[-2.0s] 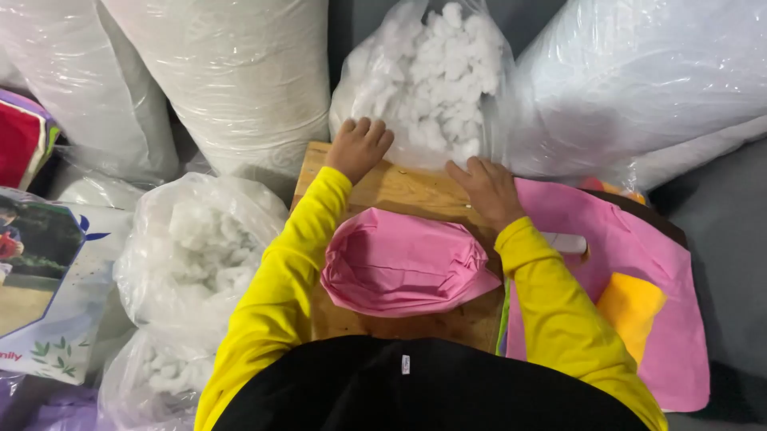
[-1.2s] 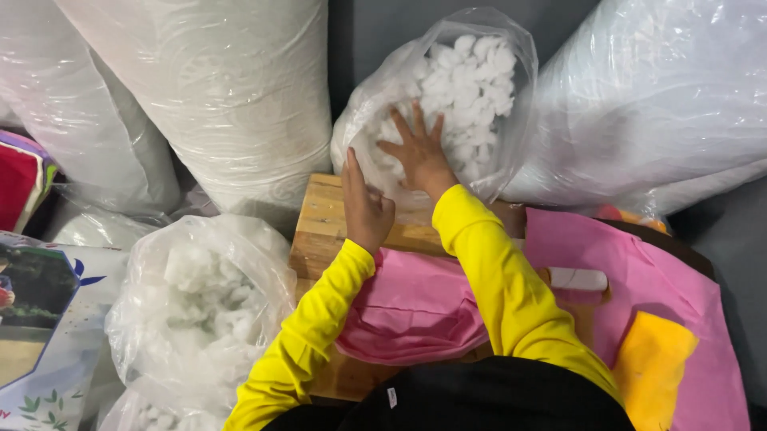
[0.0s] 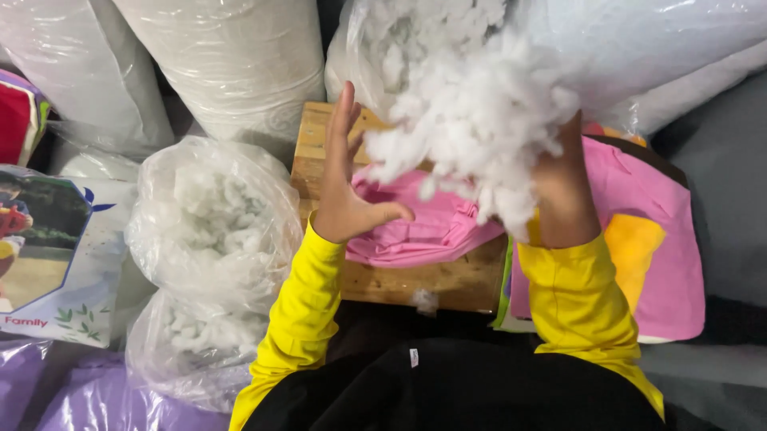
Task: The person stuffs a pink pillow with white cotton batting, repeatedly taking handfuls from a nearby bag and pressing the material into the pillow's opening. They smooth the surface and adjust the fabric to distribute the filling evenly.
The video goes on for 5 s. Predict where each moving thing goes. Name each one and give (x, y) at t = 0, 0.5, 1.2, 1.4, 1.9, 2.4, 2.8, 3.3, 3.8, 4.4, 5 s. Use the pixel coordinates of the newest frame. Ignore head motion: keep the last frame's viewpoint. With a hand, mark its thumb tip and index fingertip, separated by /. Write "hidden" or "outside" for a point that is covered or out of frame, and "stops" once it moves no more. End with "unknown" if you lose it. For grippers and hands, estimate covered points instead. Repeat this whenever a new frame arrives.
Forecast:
pink pillow cover: (419, 227) (419, 227) (401, 211) (408, 209) (407, 211) (412, 206) (412, 206) (413, 207) (419, 201) (423, 213) (424, 210)
handful of white cotton batting: (479, 126) (412, 196) (405, 199) (399, 204) (401, 202) (417, 194) (418, 192) (438, 204) stops
left hand: (418, 231)/(346, 92) (403, 219)/(386, 186) (392, 209)/(377, 191) (390, 209)/(379, 190) (371, 206)/(367, 203) (402, 224)/(417, 190) (403, 229)/(411, 193) (345, 195)/(334, 187) (329, 199)/(342, 201) (340, 197)/(348, 192) (366, 210)/(354, 184)
right hand: (502, 159)/(511, 128) (397, 223)/(400, 203) (400, 189)/(402, 142) (405, 217)/(402, 202) (423, 215)/(420, 205) (422, 217)/(412, 201) (429, 217)/(421, 198) (481, 192)/(481, 187) (519, 197)/(510, 198) (519, 190)/(516, 191) (495, 196)/(495, 197)

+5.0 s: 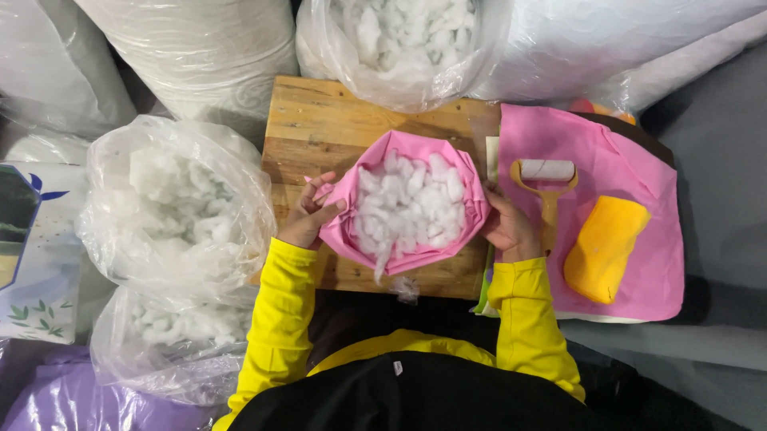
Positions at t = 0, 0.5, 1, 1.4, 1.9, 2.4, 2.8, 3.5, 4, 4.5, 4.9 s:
pink pillow cover: (405, 201) (405, 208) (413, 220) (415, 216) (409, 206) (401, 194) (381, 207) (391, 206) (410, 203) (394, 205) (393, 208)
left hand: (343, 203)/(330, 174) (321, 199)/(331, 195) (341, 216)/(352, 194) (340, 225)/(343, 182) (347, 197)/(346, 170) (384, 216)/(389, 200) (365, 233)/(371, 213) (350, 197)/(316, 172) (324, 171)/(314, 184) (398, 232)/(385, 221) (366, 233)/(371, 206)
right hand: (479, 188)/(479, 188) (484, 205)/(478, 198) (481, 210)/(467, 187) (483, 206)/(475, 185) (391, 234)/(385, 216) (425, 220)/(413, 212) (454, 211)/(455, 197) (469, 198)/(468, 194) (530, 193)/(522, 183) (444, 207)/(432, 206) (465, 179)/(460, 178)

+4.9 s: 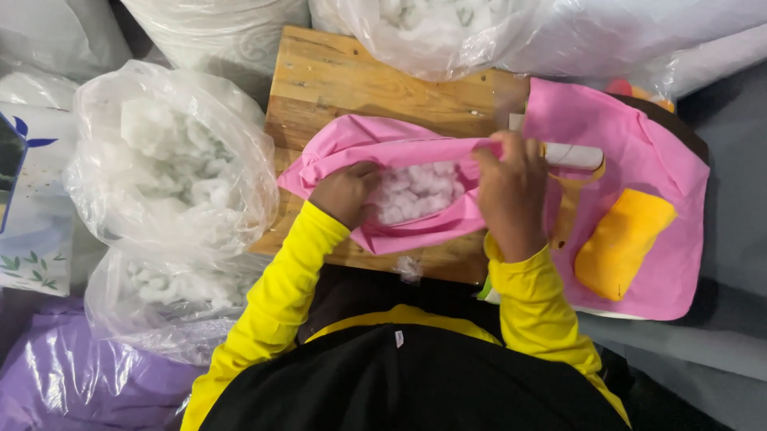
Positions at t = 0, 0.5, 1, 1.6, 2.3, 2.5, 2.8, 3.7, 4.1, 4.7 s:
pink pillow cover: (401, 186) (402, 174) (413, 183) (403, 178) (408, 191) (398, 182) (419, 200) (418, 190) (415, 190) (409, 176)
handful of white cotton batting: (413, 192) (405, 183) (437, 197) (399, 186) (424, 194) (420, 192) (431, 201) (431, 187) (420, 191) (413, 180)
left hand: (371, 210)/(379, 181) (384, 193)/(399, 152) (342, 165)/(346, 154) (365, 168)/(370, 153) (382, 161)/(385, 141) (405, 210)/(412, 178) (384, 233)/(412, 173) (397, 208)/(399, 152) (399, 224)/(408, 174) (375, 189)/(374, 161)
right hand: (484, 162)/(478, 160) (429, 192)/(422, 172) (353, 204)/(350, 186) (428, 196)/(415, 186) (501, 178)/(524, 157) (483, 177)/(491, 171) (522, 191)/(542, 174) (525, 198)/(531, 178) (445, 200)/(444, 183) (468, 174)/(474, 156)

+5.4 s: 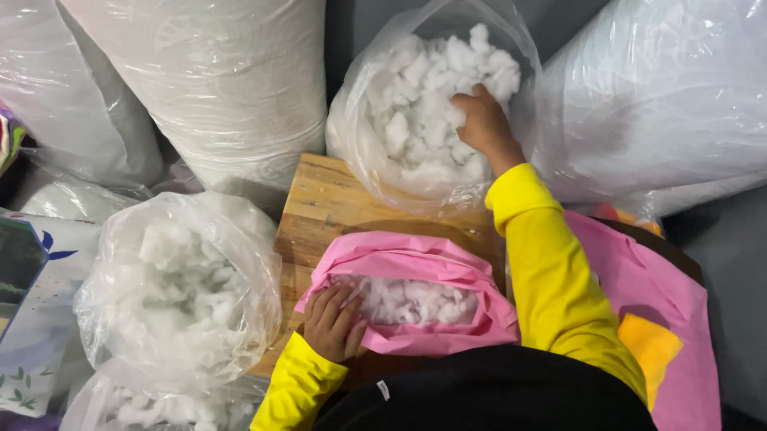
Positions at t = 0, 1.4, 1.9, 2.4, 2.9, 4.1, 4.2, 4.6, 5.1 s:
pink pillow cover: (410, 293) (406, 330) (406, 330) (414, 301) (418, 308) (417, 301) (414, 299) (424, 316) (417, 279)
handful of white cotton batting: (470, 90) (435, 295) (418, 292) (425, 298) (421, 299) (418, 295) (413, 294) (420, 309) (419, 267)
left hand: (363, 320)/(361, 300) (384, 318)/(393, 285) (401, 353)/(396, 275) (399, 302)/(412, 288) (409, 290)/(412, 291) (397, 281)/(399, 265) (397, 273)/(404, 271) (405, 281)/(411, 271) (400, 264)/(405, 236)
right hand: (461, 129)/(453, 99) (461, 313)/(475, 286) (432, 330)/(430, 302) (452, 312)/(442, 279) (438, 308)/(436, 287) (401, 329)/(406, 297) (410, 312)/(413, 286) (418, 289)/(423, 264) (436, 295)/(429, 266)

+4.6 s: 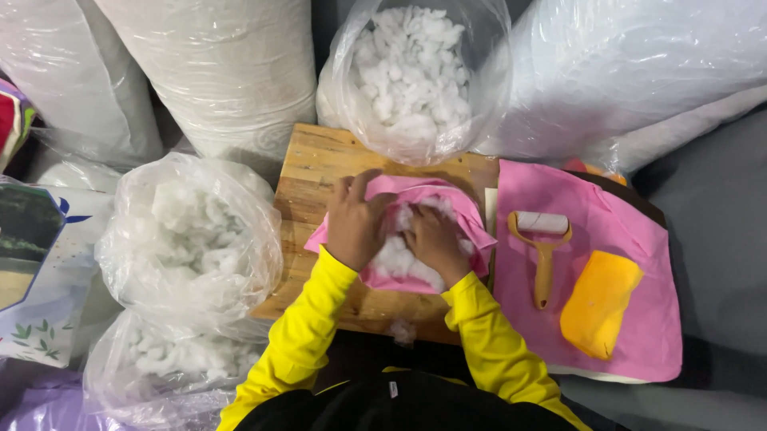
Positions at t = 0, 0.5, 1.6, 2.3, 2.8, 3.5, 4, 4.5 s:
pink pillow cover: (405, 231) (402, 221) (394, 216) (397, 238) (398, 250) (397, 245) stops
handful of white cotton batting: (405, 245) (406, 221) (402, 227) (412, 235) (405, 239) (403, 240) (401, 234) (398, 249)
left hand: (389, 209)/(394, 201) (389, 221)/(393, 195) (392, 248)/(398, 208) (401, 266)/(410, 231) (377, 247)/(385, 244) (335, 267)/(321, 245) (345, 248)/(320, 239) (337, 249)/(326, 244)
right hand: (404, 233)/(408, 212) (422, 243)/(414, 217) (407, 249)/(411, 239) (433, 262)/(424, 244) (422, 257)/(418, 245) (446, 301)/(450, 279) (403, 255)/(398, 255) (430, 250)/(430, 238)

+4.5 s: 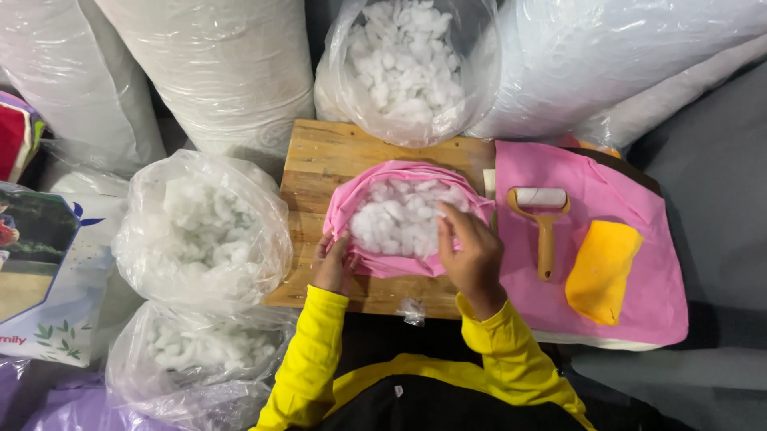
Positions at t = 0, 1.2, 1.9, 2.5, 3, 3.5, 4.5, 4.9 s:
pink pillow cover: (405, 219) (414, 227) (420, 200) (430, 141) (416, 248) (415, 223) stops
left hand: (347, 232)/(336, 230) (314, 209)/(331, 209) (302, 178)/(320, 157) (309, 139)/(258, 125) (397, 297)/(419, 287) (400, 262)/(406, 240) (407, 257)/(391, 220) (411, 259)/(391, 222)
right hand: (439, 218)/(438, 206) (516, 208)/(508, 208) (562, 185)/(550, 170) (610, 141)/(631, 159) (459, 299)/(460, 288) (438, 248)/(446, 229) (409, 208)/(408, 183) (439, 205)/(444, 183)

